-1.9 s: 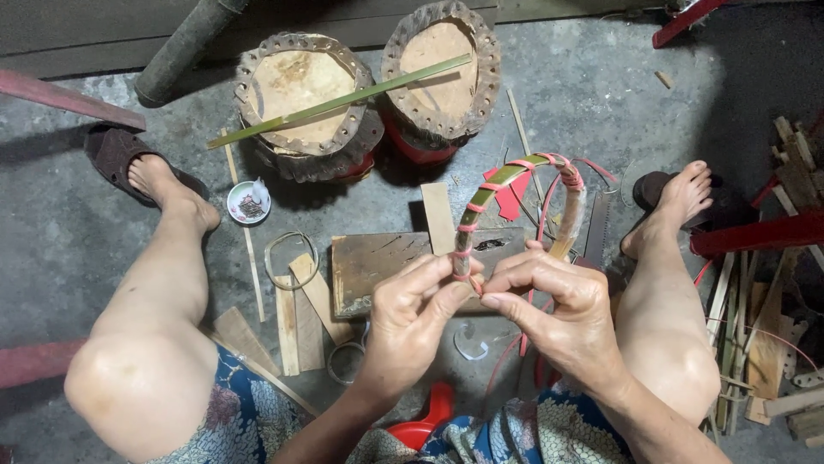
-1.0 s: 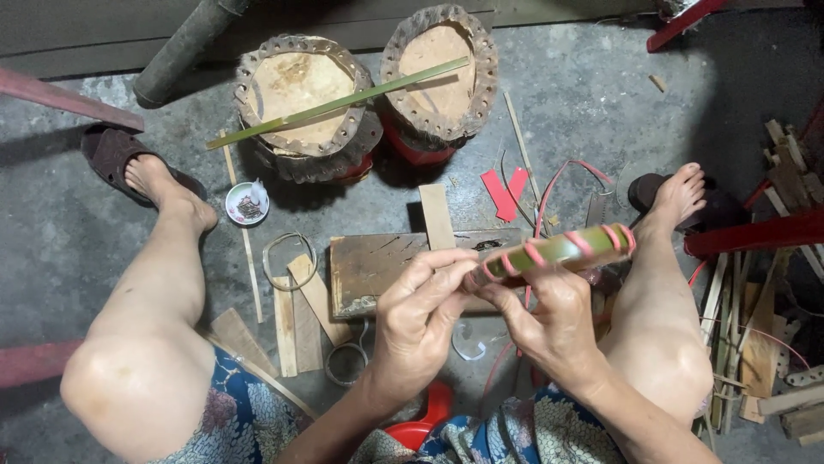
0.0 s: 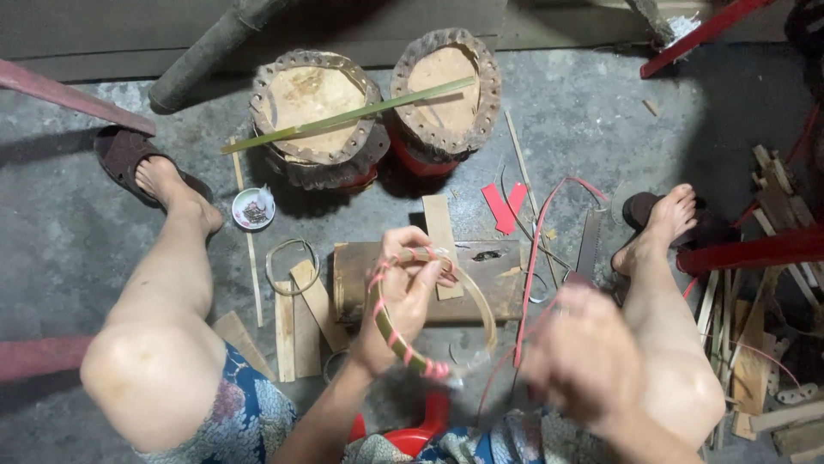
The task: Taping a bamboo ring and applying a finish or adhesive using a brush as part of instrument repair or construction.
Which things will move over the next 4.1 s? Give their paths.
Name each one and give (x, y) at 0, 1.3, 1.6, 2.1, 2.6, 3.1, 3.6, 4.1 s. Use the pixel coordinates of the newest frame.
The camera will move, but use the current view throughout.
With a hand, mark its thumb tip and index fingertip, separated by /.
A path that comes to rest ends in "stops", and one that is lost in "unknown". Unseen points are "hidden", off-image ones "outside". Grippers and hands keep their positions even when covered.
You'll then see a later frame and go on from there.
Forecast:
bamboo ring wrapped with pink strip: (434, 313) (469, 372) (476, 378) (491, 385) (483, 389) (490, 392) (503, 396) (514, 399)
left hand: (438, 264)/(432, 244) (467, 315)/(468, 288) (469, 327)/(475, 302) (473, 333)/(473, 306) (478, 331)/(475, 311) (476, 343)/(475, 318) (477, 341)/(478, 321) (473, 335)/(481, 324)
right hand: (522, 345)/(534, 358) (470, 319)/(486, 318) (493, 312)/(487, 300) (494, 312)/(506, 312) (512, 301)/(517, 301) (507, 333)/(506, 326) (496, 321)/(498, 321) (502, 323)/(507, 325)

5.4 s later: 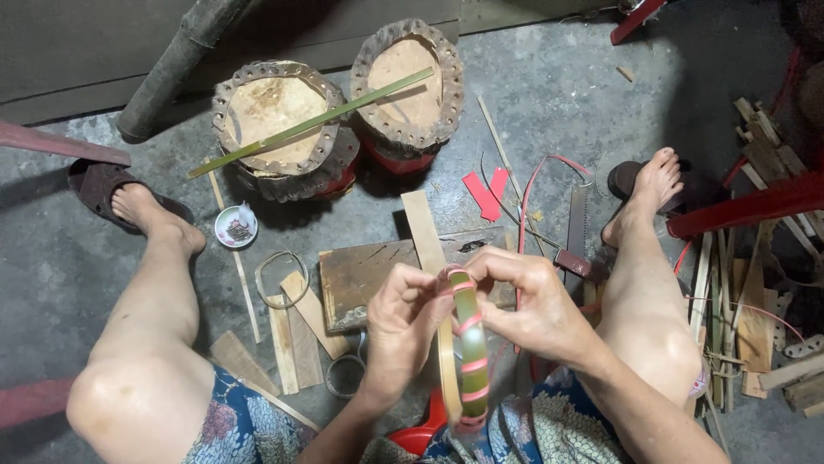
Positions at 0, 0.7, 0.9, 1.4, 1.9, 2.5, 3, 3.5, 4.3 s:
bamboo ring wrapped with pink strip: (463, 348) (475, 349) (464, 349) (453, 351) (412, 290) (465, 276) (479, 295) (466, 290) (454, 269)
left hand: (456, 303)/(440, 291) (459, 301)/(453, 280) (448, 290)/(445, 270) (455, 284)/(464, 276) (424, 259)/(449, 257) (416, 260)/(430, 254) (435, 276)/(453, 278) (410, 277)/(426, 279) (403, 269)/(422, 265)
right hand: (465, 306)/(460, 295) (468, 303)/(476, 306) (463, 299)/(470, 306) (468, 292)/(474, 301) (448, 269)/(458, 283) (507, 243)/(485, 224) (519, 254)/(488, 253) (526, 267)/(490, 277) (517, 257)/(481, 250)

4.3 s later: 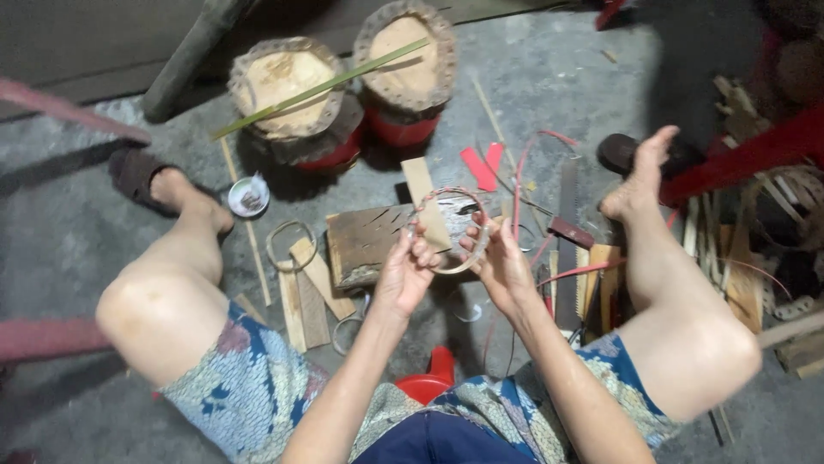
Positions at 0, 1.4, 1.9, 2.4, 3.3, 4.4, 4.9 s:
bamboo ring wrapped with pink strip: (452, 231) (507, 214) (465, 223) (453, 246) (454, 245) (468, 250) (463, 248)
small white bowl of nails: (249, 197) (249, 197) (249, 197) (249, 197) (249, 197) (262, 195) (294, 204)
left hand: (405, 229)/(422, 227) (428, 227)/(397, 204) (443, 262)/(429, 217) (438, 252)/(437, 249) (433, 252)/(434, 249) (310, 220)/(289, 208) (332, 226)/(326, 216)
right hand: (510, 217)/(478, 215) (519, 205)/(520, 203) (488, 230)/(484, 228) (471, 238)/(468, 235) (472, 241)/(470, 241) (467, 256)/(471, 261) (464, 252)/(465, 254)

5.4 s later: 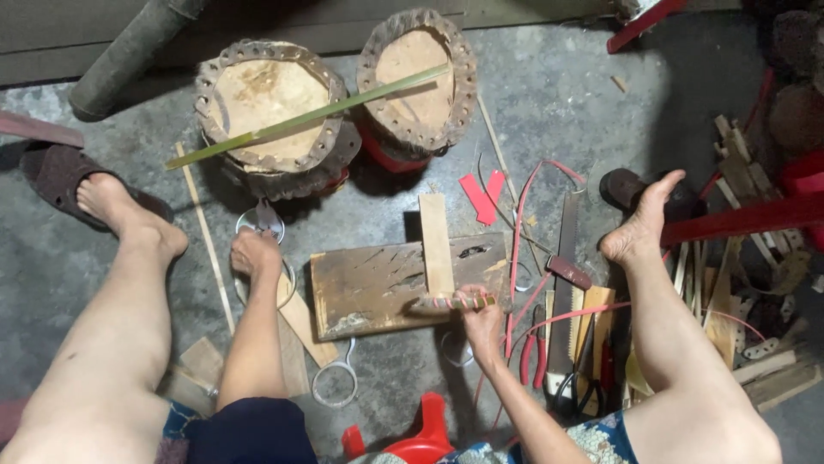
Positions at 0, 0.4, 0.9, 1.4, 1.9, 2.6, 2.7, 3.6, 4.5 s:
bamboo ring wrapped with pink strip: (458, 303) (461, 299) (462, 299) (459, 301) (451, 293) (457, 295) (459, 297) (449, 302) (443, 290)
left hand: (264, 234)/(257, 239) (261, 232)/(265, 233) (275, 236)/(270, 240) (262, 237)/(263, 239) (250, 218)/(245, 214) (260, 241)/(255, 234) (246, 240)/(243, 233) (254, 235)/(255, 240) (373, 307)/(368, 298)

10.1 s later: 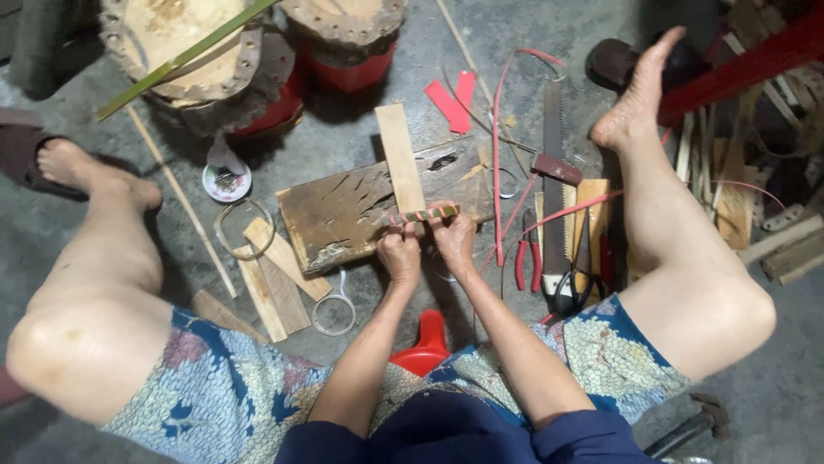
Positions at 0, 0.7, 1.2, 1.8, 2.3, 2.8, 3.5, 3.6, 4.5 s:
bamboo ring wrapped with pink strip: (424, 215) (415, 220) (406, 222) (405, 221) (401, 223) (398, 207) (402, 204) (406, 201) (425, 203)
claw hammer: (685, 432) (685, 432) (685, 432) (685, 432) (685, 432) (657, 439) (736, 439) (755, 460) (431, 243)
hand saw: (554, 196) (554, 196) (554, 196) (554, 252) (564, 260) (556, 236) (542, 195) stops
left hand: (412, 223)/(412, 231) (408, 228)/(407, 228) (409, 224)/(408, 227) (411, 224)/(408, 223) (407, 224)/(404, 223) (399, 215)/(396, 213) (397, 214)/(397, 212) (400, 211)/(399, 210) (416, 212)/(412, 215)
right hand: (429, 216)/(428, 209) outside (587, 346)/(588, 341) (552, 338)/(571, 324) (537, 313)/(554, 308) (652, 427)/(665, 440) (728, 417)/(715, 425) (773, 434)/(758, 442) (437, 263)/(452, 257)

